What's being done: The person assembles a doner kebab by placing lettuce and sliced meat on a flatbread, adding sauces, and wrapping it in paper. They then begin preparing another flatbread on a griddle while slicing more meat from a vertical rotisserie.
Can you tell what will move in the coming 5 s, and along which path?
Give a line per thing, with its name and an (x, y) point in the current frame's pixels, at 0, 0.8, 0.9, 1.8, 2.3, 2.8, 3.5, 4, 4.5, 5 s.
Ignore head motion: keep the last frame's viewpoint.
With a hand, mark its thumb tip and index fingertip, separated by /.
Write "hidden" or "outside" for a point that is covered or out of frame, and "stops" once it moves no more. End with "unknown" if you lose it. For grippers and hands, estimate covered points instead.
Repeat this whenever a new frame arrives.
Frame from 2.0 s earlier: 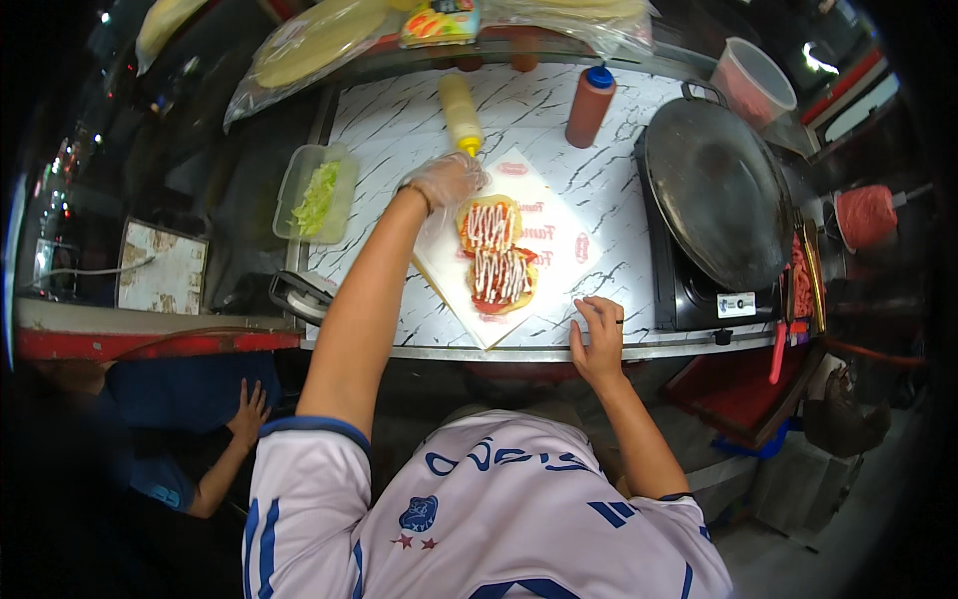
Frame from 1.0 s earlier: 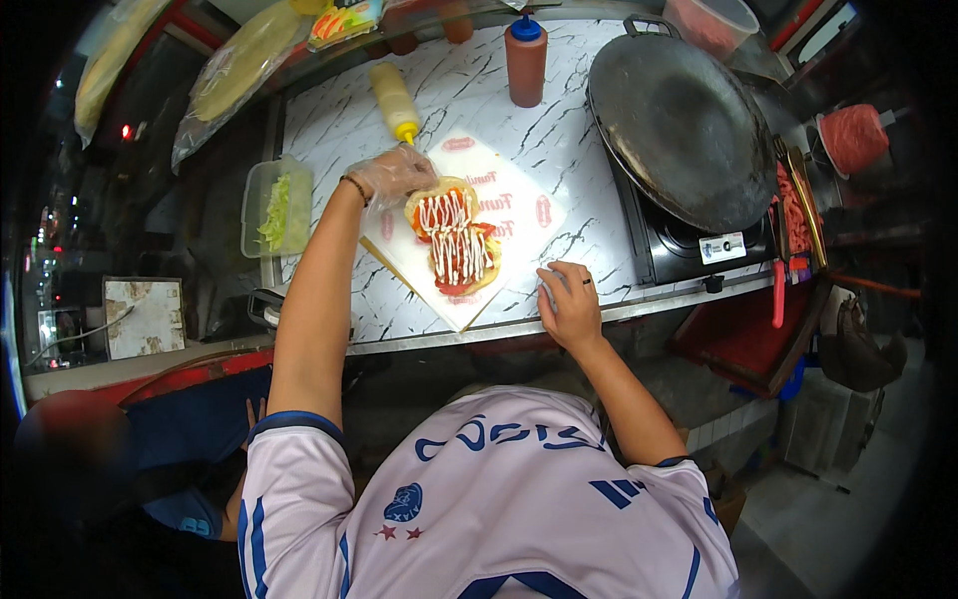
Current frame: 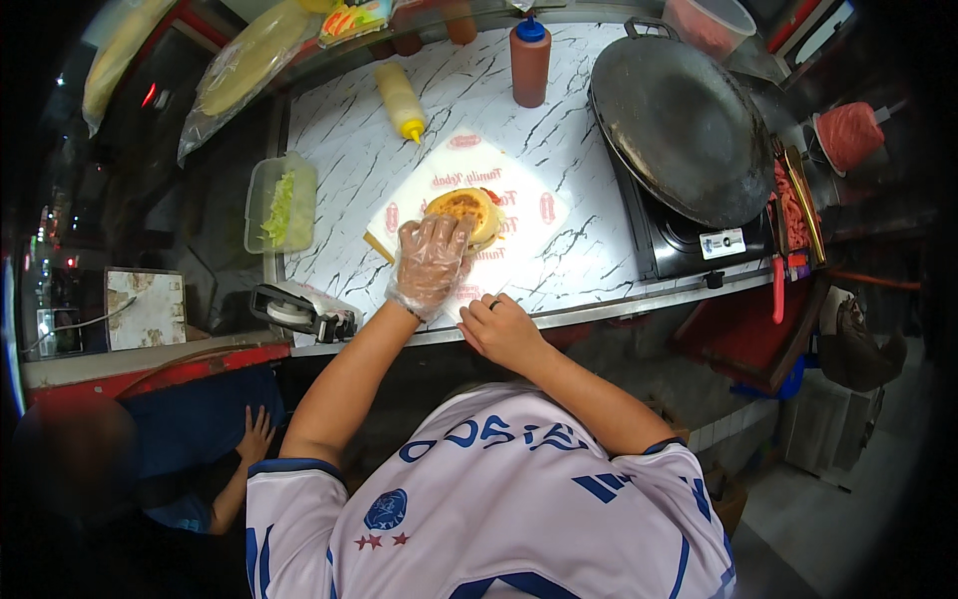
burger with sauces: (463, 219) (461, 162) (461, 162) hidden hidden hidden hidden hidden hidden hidden
printed white wrapping paper sheet: (470, 222) (478, 232) (469, 228) (467, 173) (477, 176) (478, 194) (486, 192) (479, 189) (478, 192) (457, 185)
left hand: (464, 256)/(469, 220) (417, 204)/(402, 166) (386, 218)/(371, 189) (492, 189)/(478, 148) (497, 152)/(472, 147) (498, 173)/(474, 156) (490, 163)/(471, 134) unknown
right hand: (466, 329)/(469, 319) (479, 317)/(475, 311) (471, 308)/(472, 299) (466, 120)/(457, 115) (476, 140)/(477, 138) (478, 147)/(482, 143) (524, 195)/(532, 170) (505, 194)/(531, 186) (503, 181)/(497, 180) (463, 226)/(458, 193)

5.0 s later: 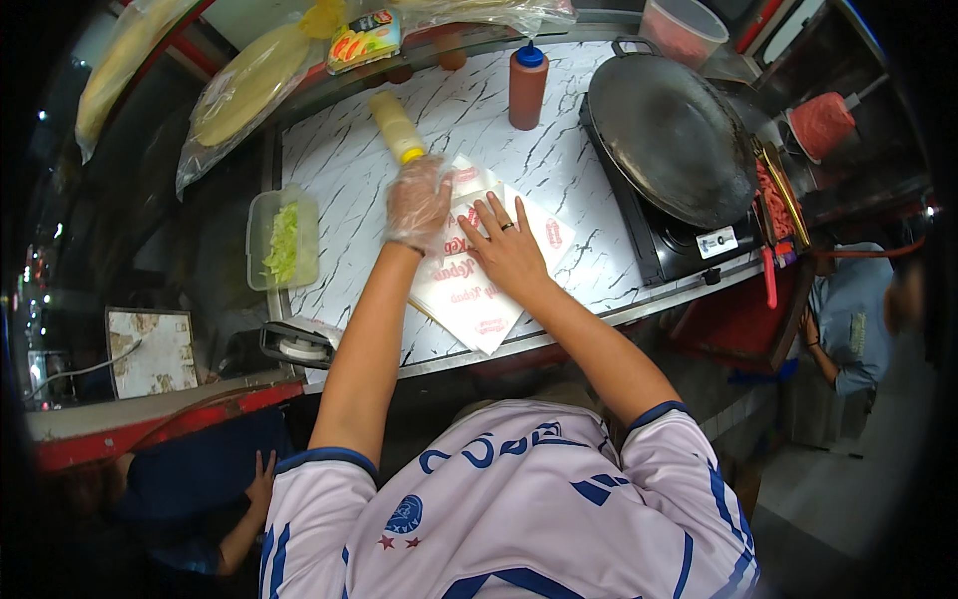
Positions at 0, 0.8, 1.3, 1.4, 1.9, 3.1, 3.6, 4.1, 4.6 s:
printed white wrapping paper sheet: (461, 210) (466, 224) (464, 226) (461, 220) (459, 221) (462, 310) (420, 436) (348, 382) (388, 343)
left hand: (447, 180)/(439, 159) (447, 223)/(448, 228) (490, 253)/(470, 207) (488, 254)/(475, 205) (485, 243)/(480, 211) (466, 314)/(462, 291) (421, 463)/(411, 410) (349, 384)/(339, 364) (373, 336)/(374, 321)
right hand: (470, 250)/(464, 218) (475, 257)/(459, 229) (481, 176)/(480, 166) (469, 167)/(471, 160) (476, 201)/(468, 196) (488, 254)/(481, 245) (338, 353)/(346, 357) (393, 346)/(405, 341) (406, 334)/(426, 318)

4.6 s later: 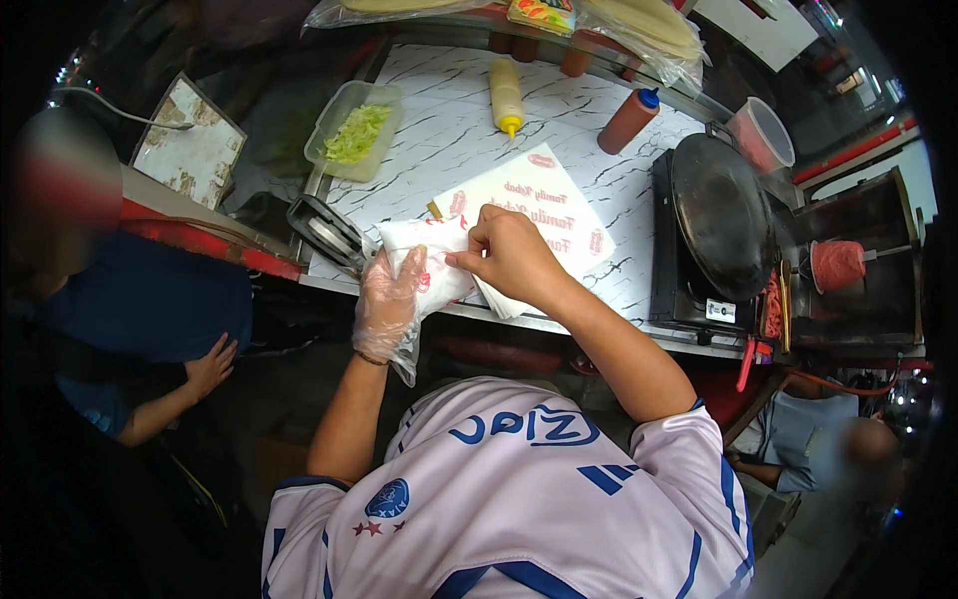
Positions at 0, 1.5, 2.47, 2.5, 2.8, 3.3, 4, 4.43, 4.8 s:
printed white wrapping paper sheet: (428, 262) (471, 252) (511, 273) (513, 271) (511, 251) (512, 249) (512, 239) (513, 231) (513, 231)
translucent plastic carrier bag: hidden hidden hidden hidden hidden hidden (277, 121) (502, 270) (474, 261)
left hand: (418, 249)/(420, 238) (461, 243)/(461, 234) (505, 255)/(521, 247) (506, 254)/(524, 248) (520, 243)/(491, 221) (516, 217)/(504, 202) (398, 316)/(403, 260) (486, 182)/(495, 186) (404, 197)/(406, 205)
right hand: (453, 260)/(475, 256) (500, 266)/(510, 262) (529, 281)/(537, 283) (531, 280)/(538, 282) (560, 244)/(567, 254) unknown

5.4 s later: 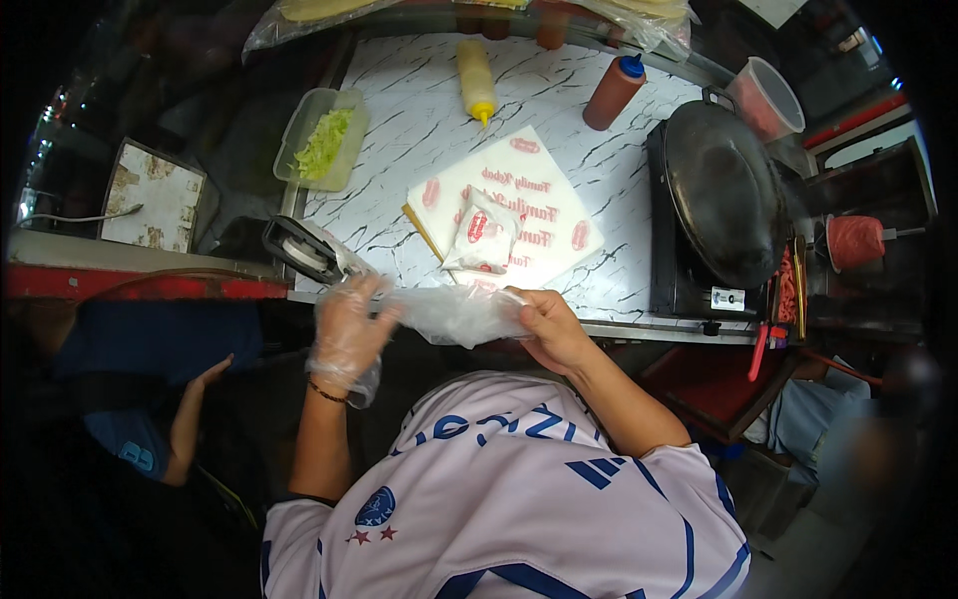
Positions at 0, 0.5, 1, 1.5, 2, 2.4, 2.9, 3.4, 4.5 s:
printed white wrapping paper sheet: (484, 232) (479, 235) (482, 182) (462, 161) (446, 248) (355, 362) hidden hidden hidden
translucent plastic carrier bag: (449, 314) (392, 142) (458, 182) (463, 147) (417, 223) (317, 381) (263, 409) hidden hidden
left hand: (394, 297)/(386, 283) (363, 161)/(346, 105) (433, 244)/(433, 201) (423, 135)/(428, 134) (399, 287)/(396, 267) (392, 284)/(381, 266) (331, 332)/(316, 325) (457, 172)/(460, 148) outside
right hand: (511, 305)/(489, 311) (485, 240)/(513, 211) (488, 183)/(505, 178) (509, 110)/(510, 106) (378, 128)/(357, 104) (239, 348)/(193, 364) (187, 418)/(160, 417) (512, 349)/(497, 319) (618, 403)/(625, 391)

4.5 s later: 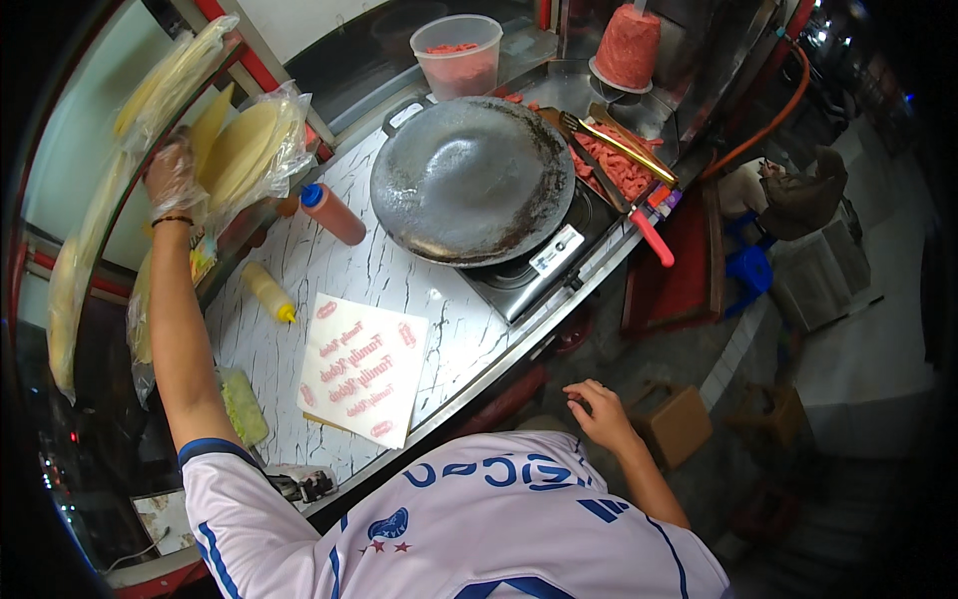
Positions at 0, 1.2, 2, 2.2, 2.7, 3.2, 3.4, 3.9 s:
round flatbread: (211, 132) (479, 189) stops
black stove knob: (575, 279) (592, 273) (601, 270) (603, 269) (608, 267) hidden hidden hidden
left hand: (184, 151)/(180, 149) (386, 377)/(368, 360) (413, 391)/(391, 367) (410, 394)/(386, 370) (392, 393)/(371, 368) (625, 237)/(611, 209) (625, 210)/(604, 183) (620, 296)/(606, 282)
right hand: (571, 404)/(567, 391) (597, 281)/(602, 276) (599, 384)/(583, 357) (607, 392)/(595, 366) (680, 347)/(679, 322) (664, 197)/(672, 178) (636, 183)/(641, 154) (671, 190)/(661, 158)

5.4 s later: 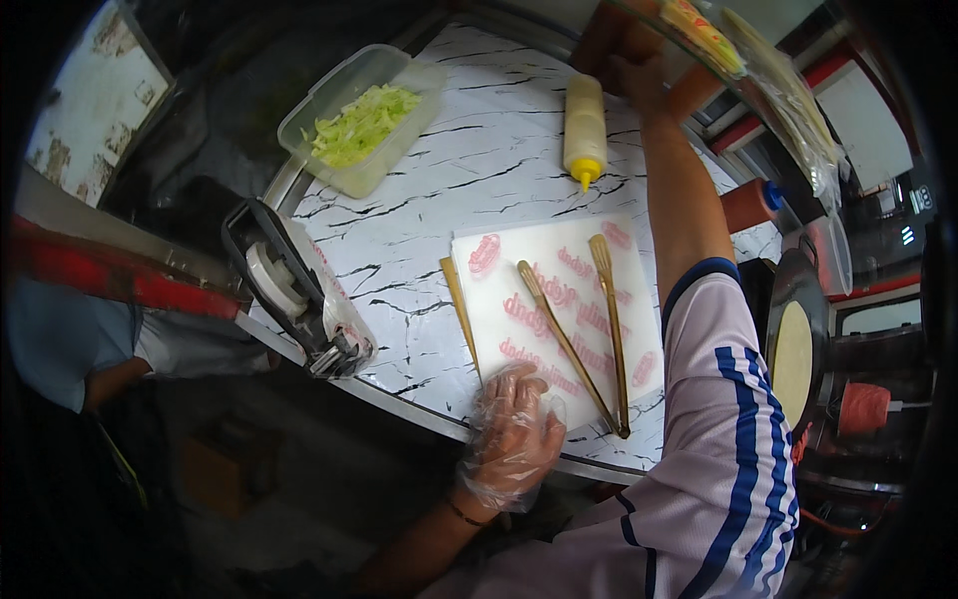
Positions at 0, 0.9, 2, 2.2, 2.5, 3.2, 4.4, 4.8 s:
dark-handled metal spatula: (791, 428) (791, 428) (817, 400) (836, 389) (854, 410) (822, 411) (822, 408) (822, 416)
long red-handled knife: (758, 481) (758, 481) (758, 481) (758, 481) (758, 481) (749, 507) (842, 435) (853, 403)
orange-red sauce squeeze bottle: (639, 45) (698, 151) stops
left hand: (548, 413)/(543, 386) (591, 420)/(585, 415) (788, 447)/(800, 418) (835, 403)/(833, 388) (865, 411)/(869, 402) (797, 453)/(776, 460) (791, 466)/(775, 467) (798, 466)/(781, 473)
right hand: (603, 56)/(640, 49) (623, 525)/(627, 506) (688, 540)/(692, 526) (711, 528)/(716, 513) (717, 508)/(712, 493) (711, 529)/(709, 527) (781, 510)/(784, 502) (800, 467)/(803, 461)

